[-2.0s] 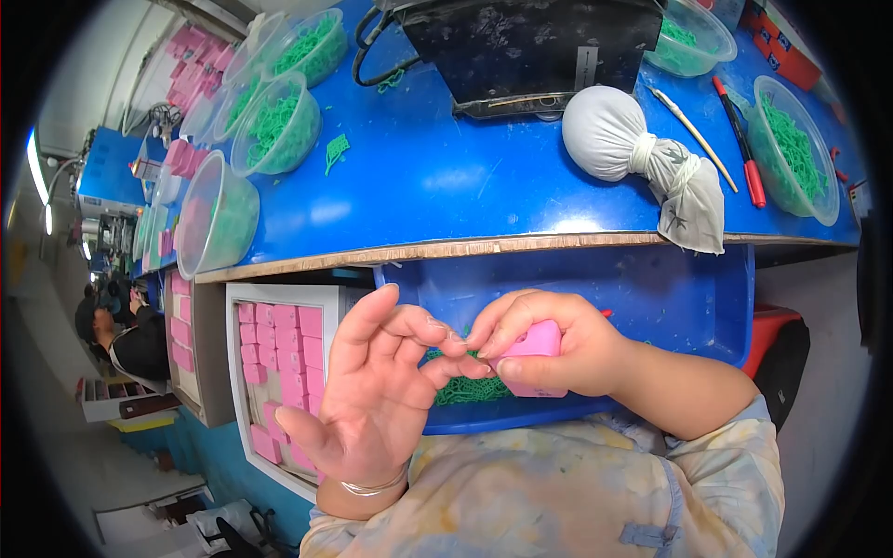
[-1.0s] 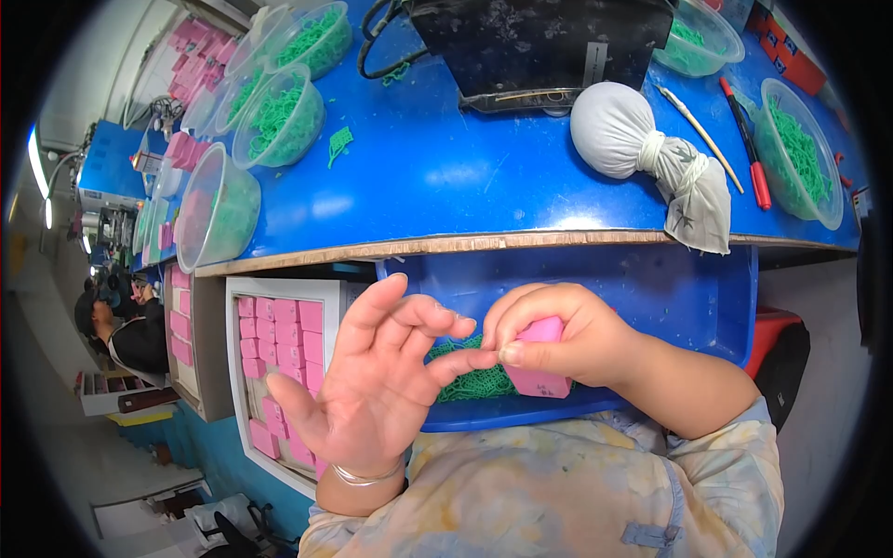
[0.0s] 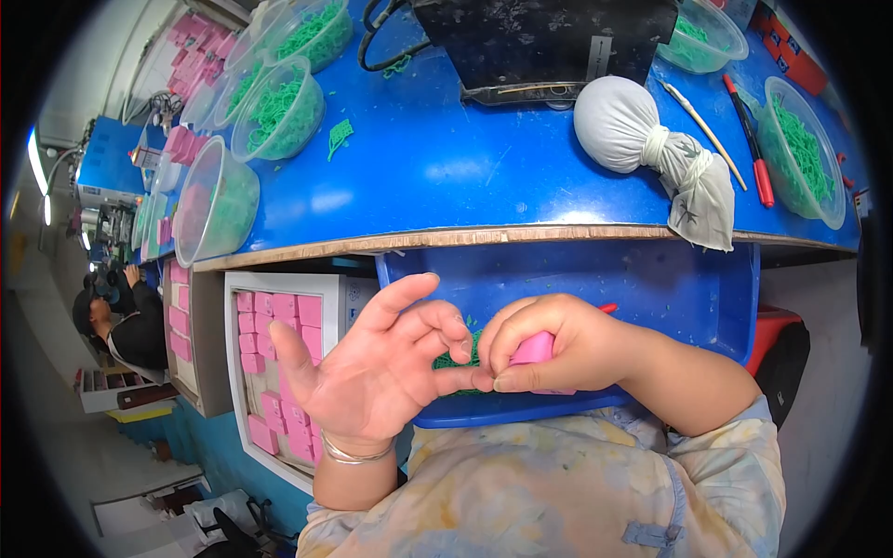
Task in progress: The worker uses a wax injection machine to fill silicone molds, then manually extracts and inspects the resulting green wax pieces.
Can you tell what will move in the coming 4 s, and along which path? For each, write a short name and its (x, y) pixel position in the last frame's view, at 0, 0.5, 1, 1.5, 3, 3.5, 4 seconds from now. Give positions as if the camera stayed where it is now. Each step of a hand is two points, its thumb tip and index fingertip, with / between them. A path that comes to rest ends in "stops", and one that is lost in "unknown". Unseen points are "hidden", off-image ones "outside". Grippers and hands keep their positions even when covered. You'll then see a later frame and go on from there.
left hand: (271, 322)/(425, 272) (284, 311)/(439, 269) (414, 338)/(418, 277) (442, 346)/(419, 289) (436, 365)/(448, 304) (439, 370)/(468, 316) (417, 356)/(477, 319)
right hand: (501, 390)/(505, 380) (499, 388)/(507, 375) (503, 356)/(497, 354) (505, 342)/(499, 339) (498, 372)/(503, 364) (499, 383)/(506, 376) (498, 390)/(505, 379)

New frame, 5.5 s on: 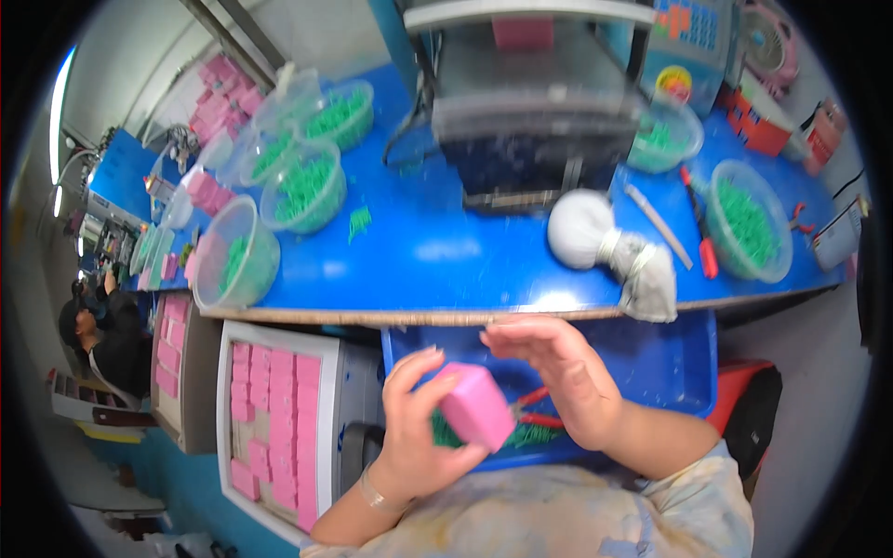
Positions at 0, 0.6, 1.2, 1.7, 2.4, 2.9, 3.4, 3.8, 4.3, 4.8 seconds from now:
pink silicone mold: (474, 406) (358, 378) (442, 305) (506, 397) (527, 213) (530, 50) hidden hidden hidden hidden
pink silicone mold: (523, 31) (537, 64) (476, 310) (431, 256) (431, 256) (439, 257) (439, 255) (439, 254) (440, 255) (391, 325)
clear plastic plate: (530, 91) (544, 161) (470, 401) (509, 385) (527, 339) (530, 140) (527, 109) (525, 103) (529, 103) (529, 89)
left hand: (483, 430)/(454, 378) (365, 400)/(364, 346) (469, 356)/(449, 256) (499, 420)/(511, 417) (438, 301)/(410, 253) (467, 274)/(428, 234) unknown
right hand: (579, 375)/(509, 315) (616, 215)/(555, 239) (526, 457)/(481, 423) (536, 463)/(501, 440) (618, 452)/(539, 376) (629, 169)/(557, 148) (594, 110)/(559, 150) (593, 108)/(556, 147) (590, 105)/(559, 143) (491, 268)/(515, 278)

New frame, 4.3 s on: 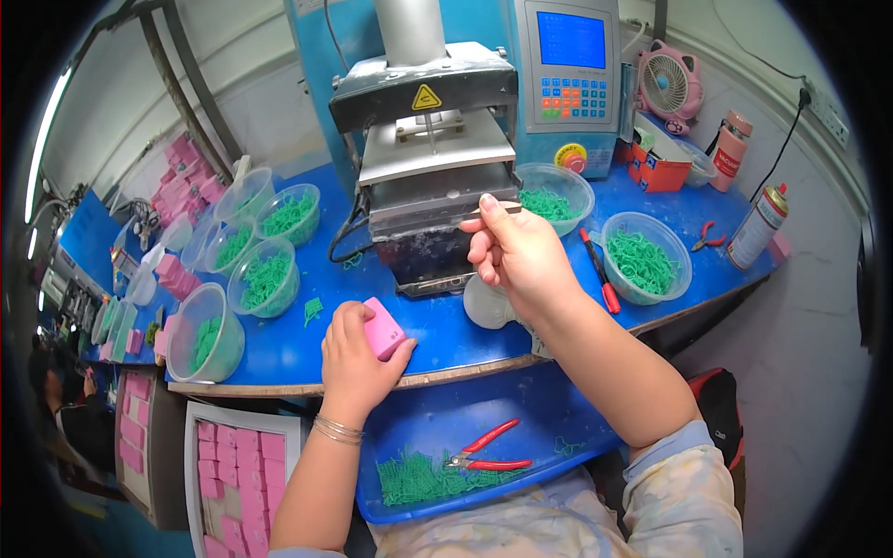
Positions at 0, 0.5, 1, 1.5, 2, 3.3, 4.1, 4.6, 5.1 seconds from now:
pink silicone mold: (381, 328) (347, 386) (213, 487) (228, 488) stops
pink silicone mold with yellow cavity: (233, 533) (233, 533) (233, 533) (233, 533) hidden (407, 480) (388, 472) (376, 447) (421, 465)
clear plastic plate: (444, 198) (456, 183) stops
pink and yellow mold plug: hidden hidden hidden hidden hidden (422, 456) (458, 419) (467, 335) (467, 335)
left hand: (403, 343)/(367, 312) (381, 396)/(316, 367) (235, 488)/(208, 486) (235, 485)/(227, 492) (224, 502)/(216, 506) (429, 491)/(407, 453) (360, 462)/(353, 451) (305, 442)/(343, 419) (437, 484)/(410, 422)
right hand: (486, 197)/(465, 230) (424, 336)/(444, 342) (431, 337)/(452, 344) (437, 333)/(458, 341) (432, 341)/(452, 347) (410, 474)/(418, 456) (462, 395)/(448, 431) (409, 458)/(409, 420) (423, 440)/(415, 423)

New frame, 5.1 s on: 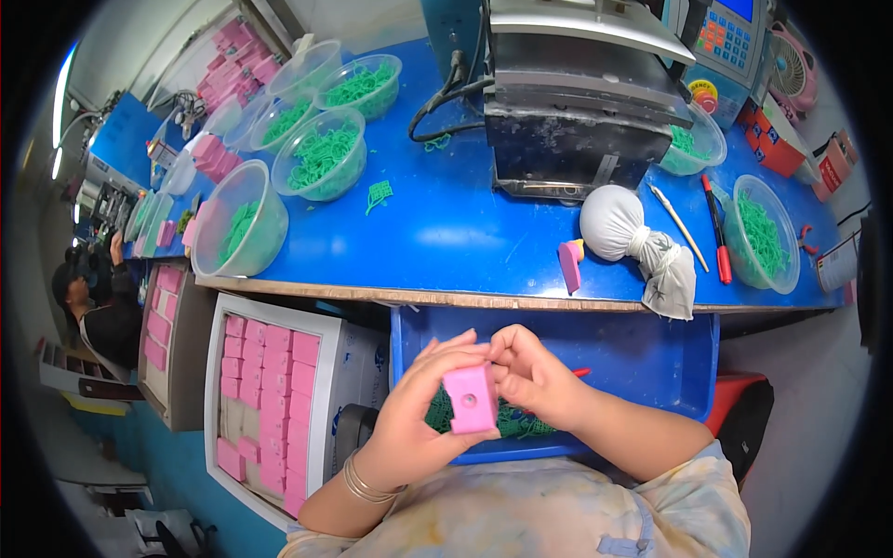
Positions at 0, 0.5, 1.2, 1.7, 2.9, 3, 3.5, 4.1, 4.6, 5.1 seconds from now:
pink silicone mold with yellow cavity: (470, 399) (485, 379) (431, 383) (464, 408) (460, 397) (463, 396) (475, 383) (477, 402) stops
green wax ring: hidden (474, 376) (409, 358) (466, 400) hidden hidden hidden (466, 394) stops
left hand: (498, 439)/(485, 357) (497, 417)/(474, 344) (349, 323)/(427, 338) (417, 345)/(463, 322) (436, 362)/(452, 340) (446, 366)/(454, 340) (498, 401)/(473, 334) (433, 362)/(459, 326) (429, 360)/(456, 324) (420, 359)/(458, 328)
right hand: (493, 382)/(483, 355) (518, 338)/(503, 339) (462, 449)/(453, 399) (475, 428)/(465, 391) (478, 411)/(477, 393) (478, 412)/(478, 392) (469, 430)/(478, 420) (482, 404)/(475, 389) (484, 400)/(483, 392) (484, 395)/(485, 386)

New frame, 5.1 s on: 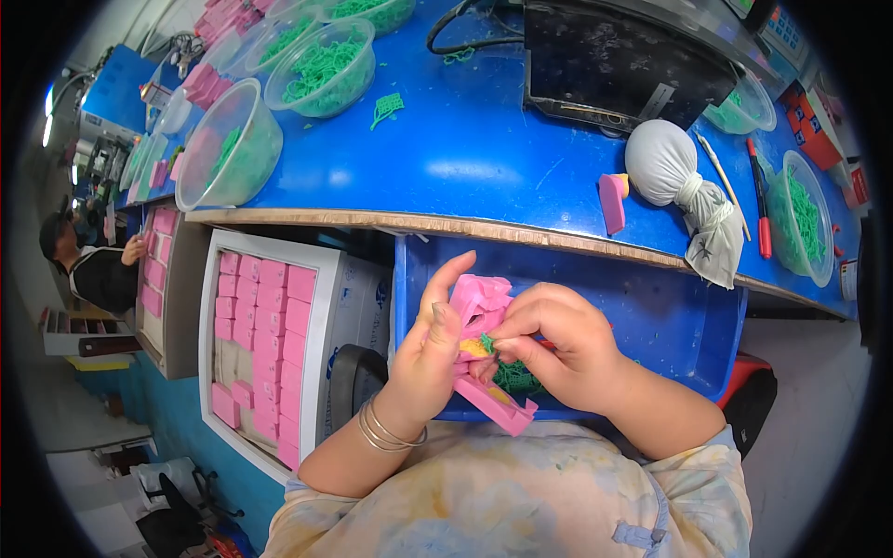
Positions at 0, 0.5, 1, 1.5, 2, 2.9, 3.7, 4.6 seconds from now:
pink silicone mold with yellow cavity: (483, 349) (476, 340) (465, 367) (501, 374) (523, 371) (516, 401) (311, 186) (491, 318)
pink and yellow mold plug: (613, 199) (613, 199) (613, 199) (613, 199) (613, 199) (613, 199) (613, 199) (528, 371)
green wax ring: (487, 343) (484, 343) (516, 266) (494, 302) (508, 361) (506, 329) hidden hidden
left hand: (431, 300)/(476, 264) (439, 319)/(457, 249) (443, 332)/(481, 326) (504, 337)/(509, 303) (512, 346)/(525, 329) (514, 354)/(522, 346) (298, 77)/(308, 97) (473, 304)/(517, 286)
right hand: (502, 347)/(505, 336) (507, 356)/(505, 340) (553, 290)/(521, 253) (525, 328)/(515, 274) (528, 310)/(519, 273) (524, 337)/(518, 332) (592, 243)/(603, 211) (541, 355)/(536, 346)

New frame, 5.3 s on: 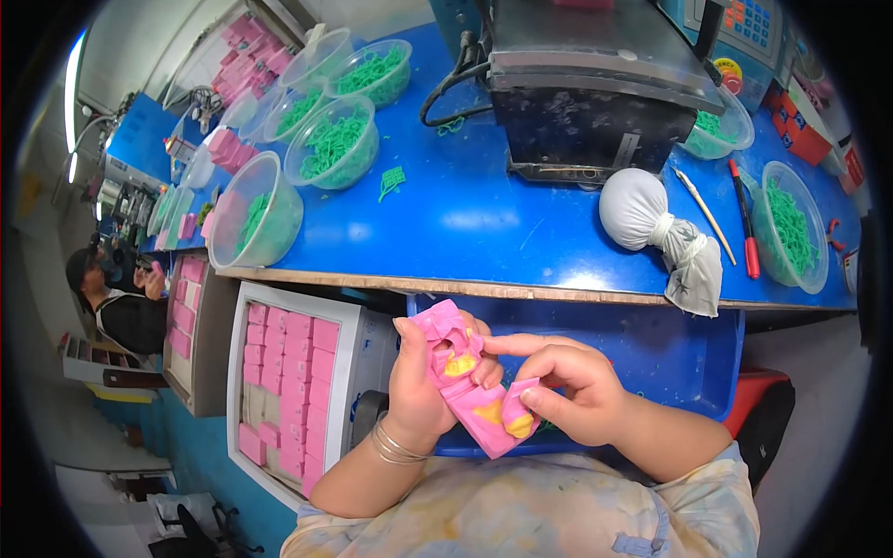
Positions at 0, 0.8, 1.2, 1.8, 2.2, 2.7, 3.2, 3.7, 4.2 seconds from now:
pink silicone mold with yellow cavity: (467, 377) (490, 381) (492, 381) (500, 401) (528, 435) (524, 390) (495, 391) (492, 393) (497, 380)
pink and yellow mold plug: (520, 409) (537, 376) (531, 356) (498, 376) (512, 375) (528, 374) (493, 379) (490, 380) (498, 370)
left hand: (387, 316)/(472, 334) (497, 393)/(497, 334) (472, 384)/(477, 346) (477, 389)/(496, 355) (524, 427)/(518, 392) (519, 393)/(517, 367) (488, 374)/(477, 350) (496, 354)/(491, 343) (482, 367)/(490, 323)
right hand: (520, 395)/(512, 387) (556, 361)/(540, 351) (552, 367)/(549, 345) (508, 404)/(510, 360) (521, 388)/(534, 377) (538, 329)/(524, 330) (493, 395)/(490, 366) (491, 411)/(505, 383) (507, 385)/(513, 339)

